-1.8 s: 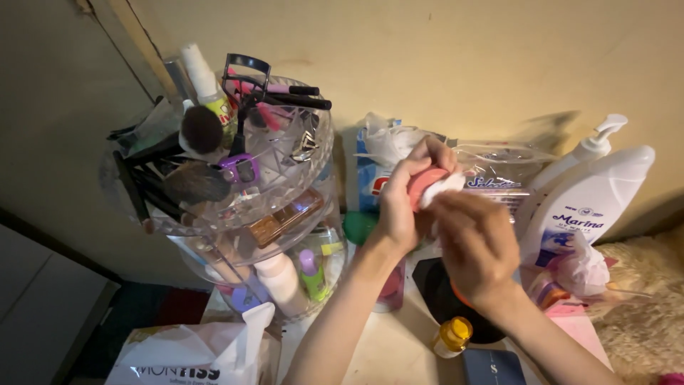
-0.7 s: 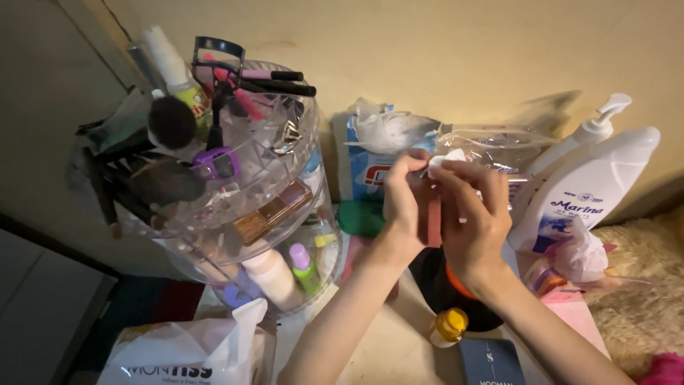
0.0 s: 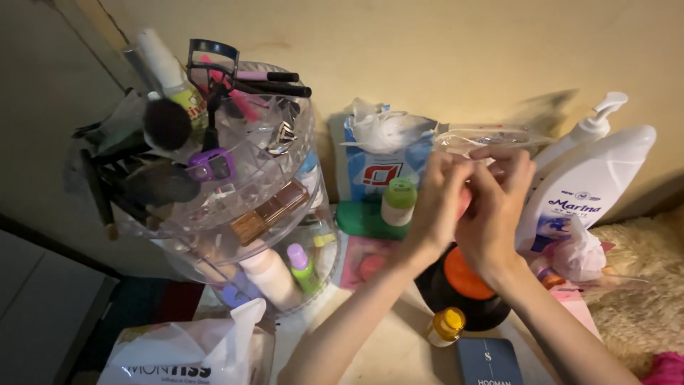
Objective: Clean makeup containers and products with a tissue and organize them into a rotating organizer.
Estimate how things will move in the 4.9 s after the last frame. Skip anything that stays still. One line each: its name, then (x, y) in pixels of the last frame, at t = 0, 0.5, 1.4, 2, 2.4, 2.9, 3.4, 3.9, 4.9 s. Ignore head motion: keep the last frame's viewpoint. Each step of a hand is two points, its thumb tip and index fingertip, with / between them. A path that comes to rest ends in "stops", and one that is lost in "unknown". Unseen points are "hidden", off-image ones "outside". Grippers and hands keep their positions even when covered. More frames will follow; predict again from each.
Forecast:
coral round compact: (462, 201) (426, 184) (430, 183) (427, 184) (424, 184) (429, 186) (406, 174) (419, 187) (285, 200)
crumpled white tissue: (483, 165) (469, 160) (455, 171) (441, 178) (453, 173) (459, 170) (453, 181) (448, 239) hidden
left hand: (459, 162)/(463, 169) (410, 144)/(435, 159) (426, 132)/(442, 158) (432, 134)/(448, 162) (419, 132)/(436, 159) (428, 133)/(442, 158) (382, 122)/(409, 148) (379, 137)/(422, 161) (149, 315)/(162, 304)
right hand: (451, 189)/(455, 173) (472, 178)/(482, 149) (442, 194)/(447, 183) (439, 199)/(439, 188) (447, 194)/(447, 184) (454, 195)/(455, 183) (460, 195)/(467, 194) (440, 190)/(438, 214) (301, 191)/(310, 208)

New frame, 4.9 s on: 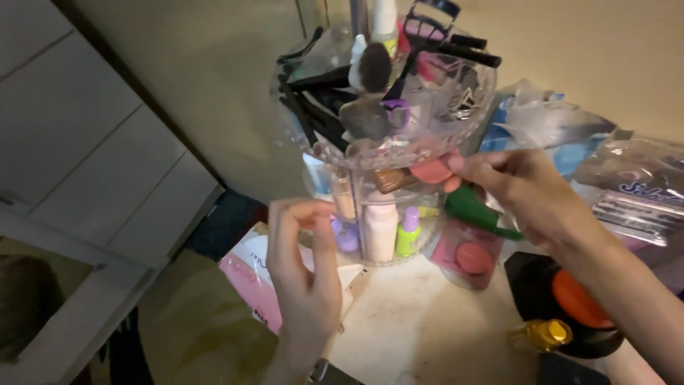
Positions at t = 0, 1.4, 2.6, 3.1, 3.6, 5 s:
coral round compact: (433, 168) (383, 162) stops
crumpled white tissue: hidden (465, 230) (485, 226) (492, 230) (485, 230) (507, 222)
clear rotating makeup organizer: (383, 150) (363, 148) (357, 144) (364, 149) (361, 146) (371, 147)
left hand: (324, 218)/(331, 214) (242, 179)/(255, 149) (270, 214)/(287, 179) (329, 224)/(319, 178) (282, 198)/(267, 158) (355, 222)/(348, 182)
right hand: (456, 164)/(452, 184) (451, 209)/(449, 156) (468, 196)/(453, 157) (470, 201)/(454, 164) (469, 206)/(447, 163) (488, 193)/(470, 162)

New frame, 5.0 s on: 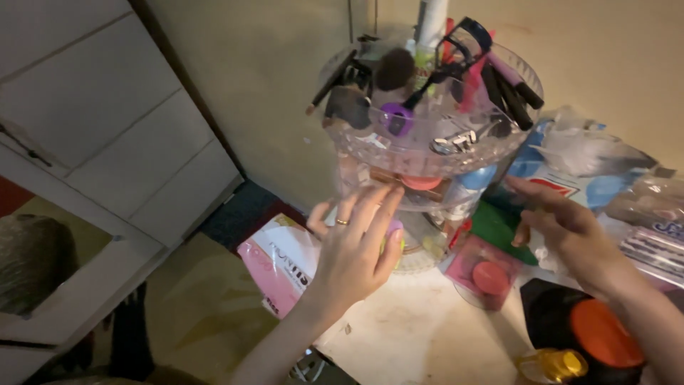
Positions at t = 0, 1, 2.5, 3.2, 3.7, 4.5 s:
rose pink round compact: (491, 278) hidden (679, 232) (653, 207) (666, 214) (672, 230)
crumpled white tissue: (545, 251) (677, 384) outside (648, 230) (654, 244) (654, 244)
left hand: (397, 232)/(396, 192) (470, 292)/(483, 277) outside (647, 149)/(675, 195) (671, 149)/outside outside
right hand: (527, 219)/(511, 187) (670, 346)/(632, 309) outside (635, 250)/(649, 232) (635, 259)/(660, 239) (635, 257)/(653, 242)

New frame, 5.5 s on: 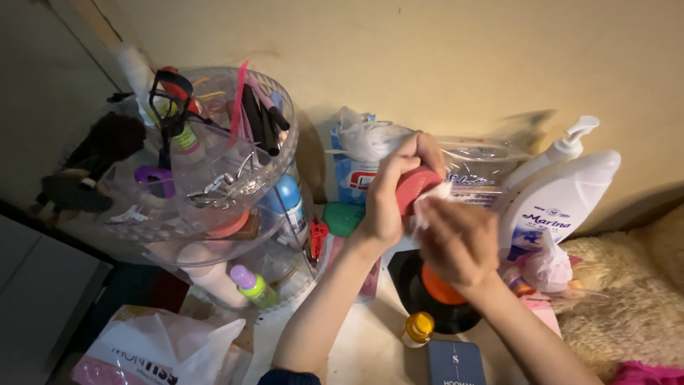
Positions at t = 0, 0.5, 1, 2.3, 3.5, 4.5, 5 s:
rose pink round compact: (418, 189) (413, 191) (417, 194) (409, 175) (417, 185) stops
crumpled white tissue: (431, 201) (443, 184) (443, 184) (434, 203) (441, 181) (435, 181) (425, 191)
left hand: (412, 161)/(430, 174) (407, 157)/(424, 171) (413, 160)/(430, 174) (368, 143)/(416, 151) (420, 157)/(430, 163) (415, 161)/(425, 169) (417, 164)/(429, 169)
right hand: (429, 214)/(425, 202) (431, 208)/(429, 197) (437, 209)/(433, 196) (442, 190)/(444, 175) (435, 202)/(435, 190) (429, 200)/(432, 188) (425, 210)/(424, 201)

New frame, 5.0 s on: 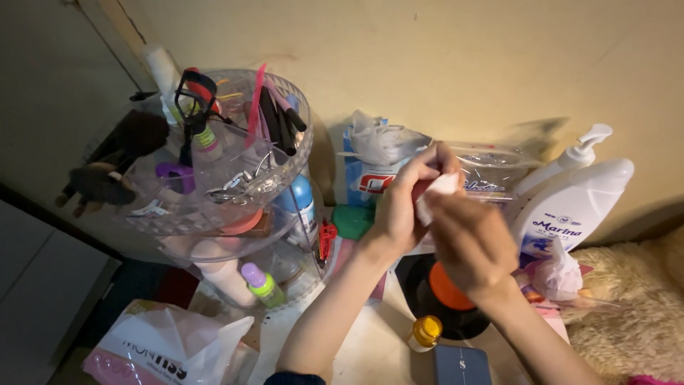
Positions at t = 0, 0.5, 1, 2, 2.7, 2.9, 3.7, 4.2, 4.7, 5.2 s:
rose pink round compact: (427, 191) (430, 195) (424, 198) (414, 195) (424, 203) (428, 193) (421, 198) (422, 194) (443, 196) (441, 174)
crumpled white tissue: (437, 195) (453, 175) (448, 177) (432, 195) (449, 205) (442, 191) (438, 211) (446, 239) (465, 239) (474, 208)
left hand: (430, 168)/(442, 174) (409, 180)/(432, 154) (395, 202)/(433, 122) (391, 143)/(439, 167) (378, 144)/(433, 162) (400, 147)/(443, 160) (378, 151)/(422, 154) (377, 153)/(426, 161) (466, 188)/(462, 163) (464, 205)/(459, 147)
right hand: (437, 214)/(436, 205) (457, 190)/(459, 183) (458, 198)/(455, 191) (438, 217)/(436, 208) (449, 205)/(461, 202) (447, 203)/(456, 201) (430, 225)/(435, 227) (462, 198)/(426, 201) (483, 197)/(444, 196) (488, 185)/(466, 183)

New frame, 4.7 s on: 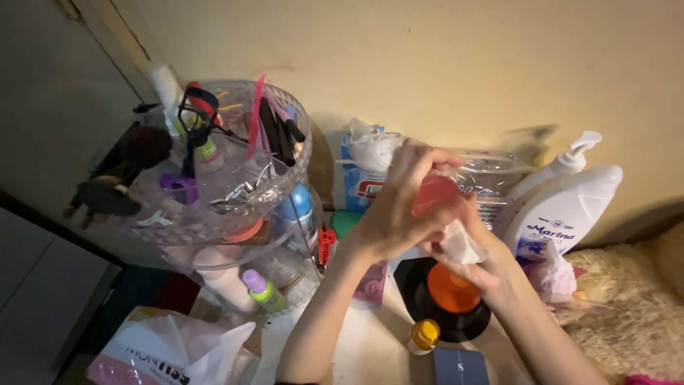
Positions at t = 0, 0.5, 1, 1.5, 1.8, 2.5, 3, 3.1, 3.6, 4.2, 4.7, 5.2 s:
rose pink round compact: (436, 200) (433, 178) (426, 183) (416, 179) (425, 190) (382, 196) (367, 202) (363, 203) (359, 200) (362, 204) (368, 202) (371, 200)
crumpled white tissue: (460, 242) (467, 211) (428, 201) (452, 174) (445, 228) (406, 230) (395, 235) (392, 235) (384, 230) (392, 236) (397, 235) (399, 234)
left hand: (457, 191)/(454, 167) (457, 209)/(449, 151) (423, 206)/(442, 153) (428, 204)/(424, 144) (435, 218)/(431, 156) (215, 263)/(109, 259) (185, 269)/(134, 240) (172, 266)/(135, 224) (166, 290)/(116, 244) (199, 275)/(154, 255) (232, 292)/(228, 268) (181, 279)/(163, 255)
right hand: (476, 200)/(438, 200) (481, 188)/(459, 187) (428, 217)/(425, 205) (462, 200)/(470, 198) (453, 196)/(436, 197) (400, 205)/(393, 203) (387, 208)/(379, 209) (381, 207)/(374, 209) (377, 204)/(369, 207) (380, 208)/(373, 207) (384, 204)/(378, 193) (386, 206)/(380, 192)

